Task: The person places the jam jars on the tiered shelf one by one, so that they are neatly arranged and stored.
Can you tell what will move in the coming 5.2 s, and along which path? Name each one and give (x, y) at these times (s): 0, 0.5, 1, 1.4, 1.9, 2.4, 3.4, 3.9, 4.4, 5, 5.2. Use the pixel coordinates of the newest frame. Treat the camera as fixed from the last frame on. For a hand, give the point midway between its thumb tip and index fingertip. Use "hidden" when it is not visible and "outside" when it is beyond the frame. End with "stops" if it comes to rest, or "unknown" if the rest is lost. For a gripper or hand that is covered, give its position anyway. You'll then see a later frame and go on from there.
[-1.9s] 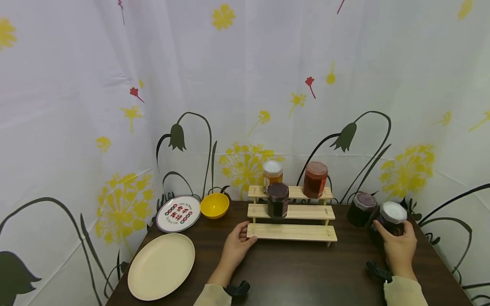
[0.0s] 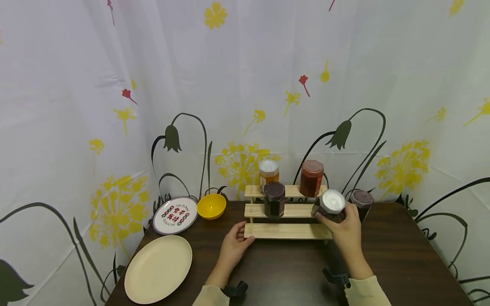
dark jam jar with white lid: (332, 207) (325, 206) (318, 202) (316, 200) stops
right hand: (314, 205) (310, 208) (307, 207) (303, 206) (302, 204) (301, 203) (311, 199) (334, 194) (355, 195) (355, 205) (355, 207)

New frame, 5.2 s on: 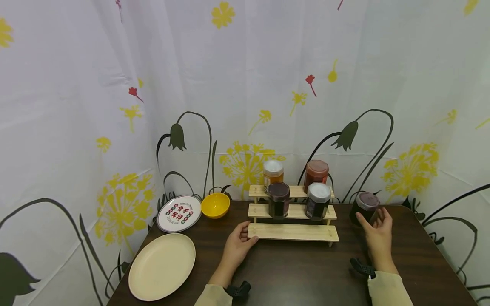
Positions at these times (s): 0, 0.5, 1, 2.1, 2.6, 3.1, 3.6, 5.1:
dark jam jar with purple lid: (364, 208) (363, 208) (363, 209) (363, 213) (362, 214) (363, 214) (373, 209) (301, 214)
right hand: (360, 209) (355, 209) (354, 212) (350, 213) (349, 215) (349, 214) (355, 208) (287, 215)

